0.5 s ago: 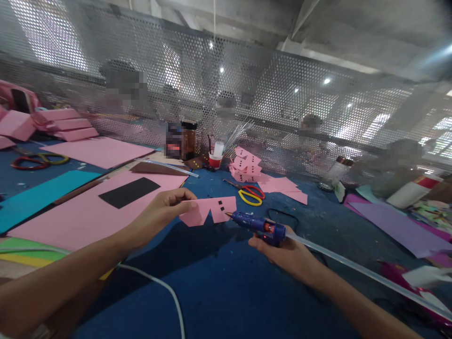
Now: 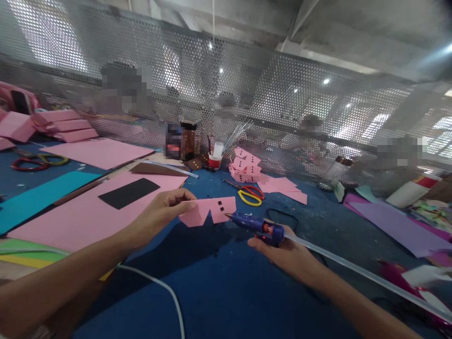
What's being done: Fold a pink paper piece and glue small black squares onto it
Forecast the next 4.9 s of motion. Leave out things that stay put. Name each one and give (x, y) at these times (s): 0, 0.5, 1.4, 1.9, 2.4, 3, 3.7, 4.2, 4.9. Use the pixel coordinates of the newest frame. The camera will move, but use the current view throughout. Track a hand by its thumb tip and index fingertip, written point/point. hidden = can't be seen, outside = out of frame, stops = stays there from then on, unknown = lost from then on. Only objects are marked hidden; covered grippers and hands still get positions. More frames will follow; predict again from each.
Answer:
pink notched paper piece: (208, 208) (208, 208) (208, 208) (208, 208) (208, 207) (198, 189) (200, 192) (201, 191) (202, 196)
blue hot glue gun: (259, 226) (259, 226) (258, 227) (259, 227) (261, 223) (255, 233) (250, 245) (249, 245) (257, 232)
left hand: (198, 202)/(197, 209) (197, 202)/(196, 209) (198, 202)/(196, 209) (197, 203)/(196, 208) (197, 202)/(197, 208) (186, 190)/(189, 194) (188, 193)/(189, 196) (188, 192)/(189, 195) (191, 194)/(189, 201)
right hand: (253, 240)/(257, 237) (253, 241)/(254, 234) (255, 240)/(254, 235) (256, 239)/(255, 235) (252, 238)/(255, 239) (249, 248)/(252, 250) (252, 263)/(257, 266) (251, 262)/(257, 265) (252, 249)/(254, 249)

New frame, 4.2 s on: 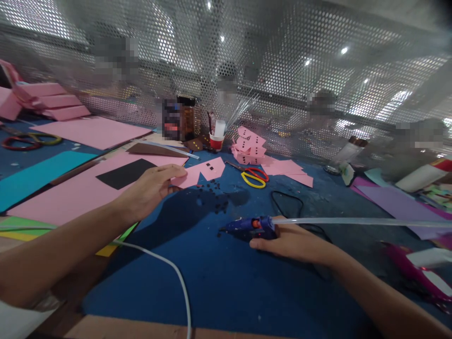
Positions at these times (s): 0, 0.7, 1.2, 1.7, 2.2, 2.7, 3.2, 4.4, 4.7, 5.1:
pink notched paper piece: (201, 171) (202, 176) (207, 186) (208, 191) stops
blue hot glue gun: (252, 226) (261, 213) (269, 207) (263, 214) (261, 220) (259, 222) (258, 222) (258, 220) stops
small black square: hidden (221, 208) (228, 192) (226, 197) stops
left hand: (186, 172)/(189, 175) (190, 174)/(189, 181) (196, 181)/(196, 186) stops
right hand: (254, 243)/(260, 245) (256, 230)/(257, 230) (259, 219)/(261, 218) (260, 223)/(266, 224) (263, 226)/(258, 222) (264, 227)/(258, 223) (267, 228)/(258, 223) (265, 227)/(257, 221) stops

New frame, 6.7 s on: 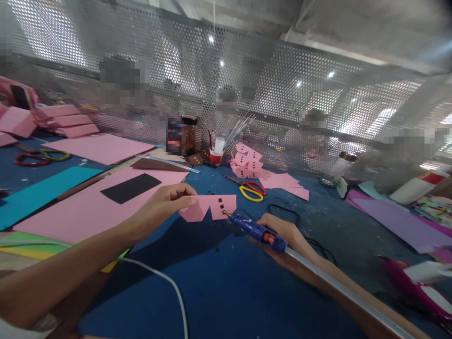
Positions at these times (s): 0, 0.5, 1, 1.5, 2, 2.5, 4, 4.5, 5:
pink notched paper piece: (208, 205) (225, 222) (243, 217) (244, 219) (236, 206) (236, 209) stops
blue hot glue gun: (258, 232) (275, 203) (293, 196) (286, 196) (261, 232) (255, 235) stops
small black square: (224, 212) (242, 231) (261, 225) (260, 225) (252, 208) (252, 213) (254, 218) stops
left hand: (197, 198)/(196, 204) (213, 212)/(211, 217) (223, 210)/(229, 206) (220, 212)/(222, 213) (213, 207)/(214, 209) (213, 208)/(213, 210) stops
right hand: (258, 238)/(257, 235) (261, 215)/(260, 216) (275, 208)/(275, 208) (274, 208)/(273, 208) (255, 244)/(265, 248) (250, 246)/(260, 248) (247, 247)/(255, 245) (247, 248)/(257, 246) (255, 245)/(260, 247)

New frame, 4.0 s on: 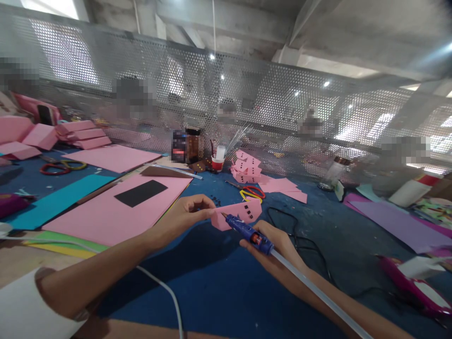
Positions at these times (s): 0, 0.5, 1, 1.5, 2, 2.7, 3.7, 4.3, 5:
pink notched paper piece: (236, 212) (236, 212) (236, 212) (234, 209) (228, 198) (210, 178) (215, 182) stops
blue hot glue gun: (250, 234) (249, 234) (251, 233) (252, 230) (255, 227) (253, 236) (251, 240) (249, 246) (256, 235)
small black square: (251, 216) (252, 216) (252, 215) (249, 212) (242, 197) (222, 175) (228, 179) (230, 182) (231, 184)
left hand: (216, 210)/(216, 212) (216, 210)/(216, 212) (216, 210)/(216, 212) (214, 208)/(215, 210) (209, 199)/(210, 202) (196, 186)/(194, 186) (198, 189)/(199, 189) (199, 190)/(200, 193) (200, 191)/(200, 194)
right hand: (246, 242)/(253, 241) (246, 243)/(255, 242) (254, 241)/(258, 242) (249, 240)/(256, 241) (249, 238)/(258, 242) (251, 252)/(251, 248) (251, 256)/(256, 258) (250, 261)/(257, 260) unknown

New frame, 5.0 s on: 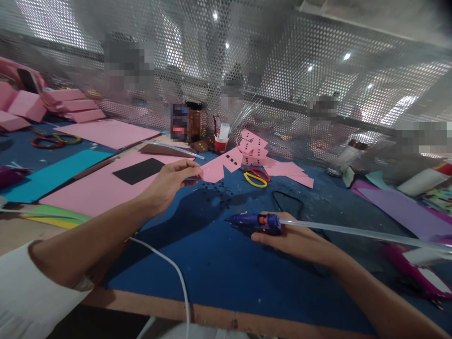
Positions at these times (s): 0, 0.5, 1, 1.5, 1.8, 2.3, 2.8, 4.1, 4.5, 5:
pink notched paper piece: (222, 163) (235, 185) (240, 194) (241, 195) (240, 195) (241, 196) (242, 194) (241, 191) (242, 195) (242, 196)
blue hot glue gun: (261, 217) (268, 209) (263, 213) (261, 215) (259, 216) (260, 217) (261, 217) (261, 219) (258, 223) (256, 222)
small black square: (236, 164) (250, 185) (256, 196) (257, 198) (257, 198) (258, 199) (258, 199) (258, 194) (259, 198) (258, 200)
left hand: (201, 170)/(202, 173) (215, 186)/(216, 188) (221, 192)/(220, 196) (221, 193)/(221, 197) (222, 194)/(220, 197) (222, 195)/(220, 199) (221, 194)/(220, 197) (220, 192)/(219, 194) (221, 195)/(222, 197) (221, 197)/(221, 199)

